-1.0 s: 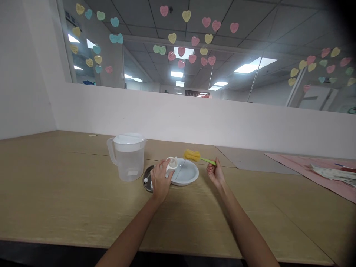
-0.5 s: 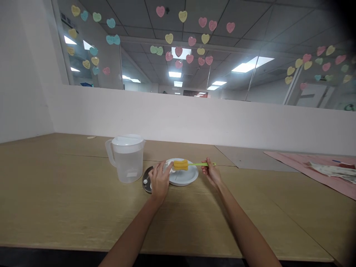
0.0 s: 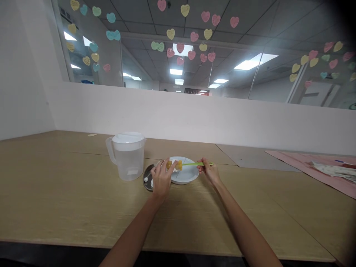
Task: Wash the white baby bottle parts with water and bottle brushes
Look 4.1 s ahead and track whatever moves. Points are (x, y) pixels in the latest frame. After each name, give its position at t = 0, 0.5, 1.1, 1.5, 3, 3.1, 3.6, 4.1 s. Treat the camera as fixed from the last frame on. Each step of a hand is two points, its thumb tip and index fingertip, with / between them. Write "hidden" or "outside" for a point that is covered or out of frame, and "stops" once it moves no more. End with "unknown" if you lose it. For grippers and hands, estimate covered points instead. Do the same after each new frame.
clear baby bottle with white handles: (169, 167) (168, 169) (162, 164) (189, 198) (186, 192) stops
yellow sponge brush with green handle: (187, 165) (180, 168) (208, 162) (204, 167) (201, 177) stops
thin wire straw brush: (180, 169) (180, 169) (180, 169) (180, 169) (186, 163) (186, 162) (191, 158) (178, 159)
clear straw with white weight: (147, 177) (147, 177) (147, 177) (147, 177) hidden hidden (155, 155) (170, 163)
left hand: (169, 171)/(176, 162) (169, 171)/(177, 162) (166, 166)/(159, 156) (195, 207)/(191, 185) (159, 170)/(155, 176) (159, 170)/(155, 177) (155, 164)/(155, 159) (173, 173)/(174, 162)
right hand: (200, 159)/(196, 163) (194, 160)/(191, 164) (217, 164)/(215, 166) (207, 166)/(207, 167) (188, 162)/(184, 162) (189, 160)/(185, 161) (188, 154)/(184, 155) (176, 160)/(173, 161)

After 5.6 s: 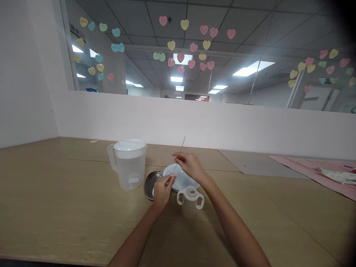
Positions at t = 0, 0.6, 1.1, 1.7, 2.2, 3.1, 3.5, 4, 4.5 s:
thin wire straw brush: (180, 154) (179, 167) (179, 171) (175, 172) (174, 169) (172, 177) (172, 177) (171, 170) (175, 175)
right hand: (178, 160)/(172, 156) (174, 169)/(169, 163) (176, 158)/(179, 162) (173, 166)/(176, 169) (175, 161)/(176, 161) (173, 172)/(177, 177) (171, 173)/(176, 172) (172, 163)/(173, 166) (171, 163)/(174, 170)

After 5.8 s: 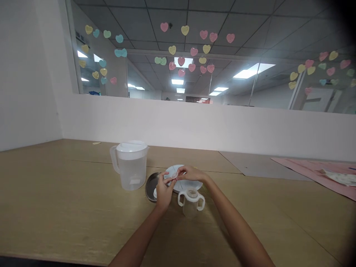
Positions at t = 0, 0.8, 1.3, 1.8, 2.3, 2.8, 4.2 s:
clear straw with white weight: (171, 179) (186, 177) (188, 168) (185, 178) (189, 184) (189, 205) (189, 205)
white bottle collar with nipple: (156, 193) (156, 193) (156, 193) (159, 188) (162, 184) (165, 181) (167, 173)
left hand: (176, 180)/(169, 174) (194, 205)/(190, 186) (192, 206)/(185, 183) (160, 184)/(159, 178) (158, 184)/(158, 176) (160, 177)/(154, 172) (169, 174)/(169, 174)
right hand: (178, 179)/(177, 178) (188, 176)/(185, 175) (187, 168)/(184, 164) (183, 173)/(179, 160) (185, 177)/(182, 169) (172, 183)/(170, 175) (173, 171)/(168, 170)

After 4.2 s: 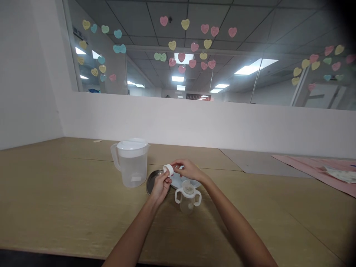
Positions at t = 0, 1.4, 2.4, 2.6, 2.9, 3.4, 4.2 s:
white bottle collar with nipple: (168, 171) (170, 170) (171, 172) (183, 172) (190, 187) stops
left hand: (170, 171)/(169, 172) (167, 171)/(170, 164) (174, 177)/(171, 164) (179, 179)/(172, 165) (192, 195)/(187, 177) (192, 195)/(188, 181) (195, 201)/(188, 186)
right hand: (174, 169)/(169, 168) (175, 168)/(173, 166) (174, 169)/(174, 168) (183, 167)/(184, 168) (191, 183)/(188, 182) (191, 183)/(185, 182) (179, 184)/(180, 175)

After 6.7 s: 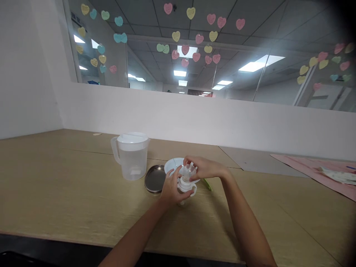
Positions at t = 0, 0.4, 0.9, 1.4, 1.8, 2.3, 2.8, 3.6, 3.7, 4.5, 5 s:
white bottle collar with nipple: (186, 182) (185, 184) (185, 184) (183, 185) (184, 183) (186, 182) (186, 180) (185, 180) (188, 179) (188, 174) (197, 161)
clear dome bottle cap: (188, 170) (185, 176) (185, 177) (185, 178) (185, 177) (187, 174) (188, 173) hidden hidden hidden hidden
left hand: (192, 191)/(181, 166) (191, 190)/(184, 174) (191, 191)/(185, 176) (192, 190)/(183, 182) (191, 190)/(182, 184) (191, 191)/(184, 179) (192, 190)/(185, 174) (192, 192)/(185, 174) (192, 191)/(186, 176) (193, 191)/(187, 172) (193, 191)/(184, 169)
right hand: (191, 180)/(185, 167) (187, 186)/(182, 173) (188, 190)/(182, 174) (188, 191)/(185, 177) (188, 191)/(184, 176) (187, 185)/(185, 175) (191, 178)/(184, 172) (185, 184)/(184, 178) (187, 186)/(182, 180) (191, 168)/(183, 162) (198, 152)/(190, 149)

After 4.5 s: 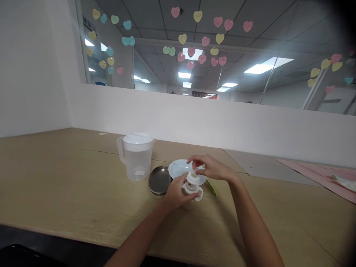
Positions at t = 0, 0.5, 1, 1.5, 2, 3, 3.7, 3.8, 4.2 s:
clear straw with white weight: hidden hidden (192, 183) (201, 164) hidden hidden hidden hidden hidden
white bottle collar with nipple: (193, 177) (203, 164) (207, 184) hidden hidden (179, 174) (177, 175) (176, 177) (181, 177)
left hand: (198, 195)/(191, 175) (197, 195)/(188, 171) (197, 194)/(189, 173) (197, 194)/(188, 171) (196, 192)/(188, 170) (182, 177)/(179, 167) (180, 176)/(175, 170) (179, 175)/(176, 170) (155, 163)/(131, 161)
right hand: (197, 171)/(188, 164) (203, 155)/(195, 151) (192, 181)/(190, 172) (199, 161)/(200, 156) (193, 156)/(187, 154) (176, 170)/(183, 178) (193, 180)/(192, 174) (191, 177)/(192, 176) (189, 181)/(188, 182)

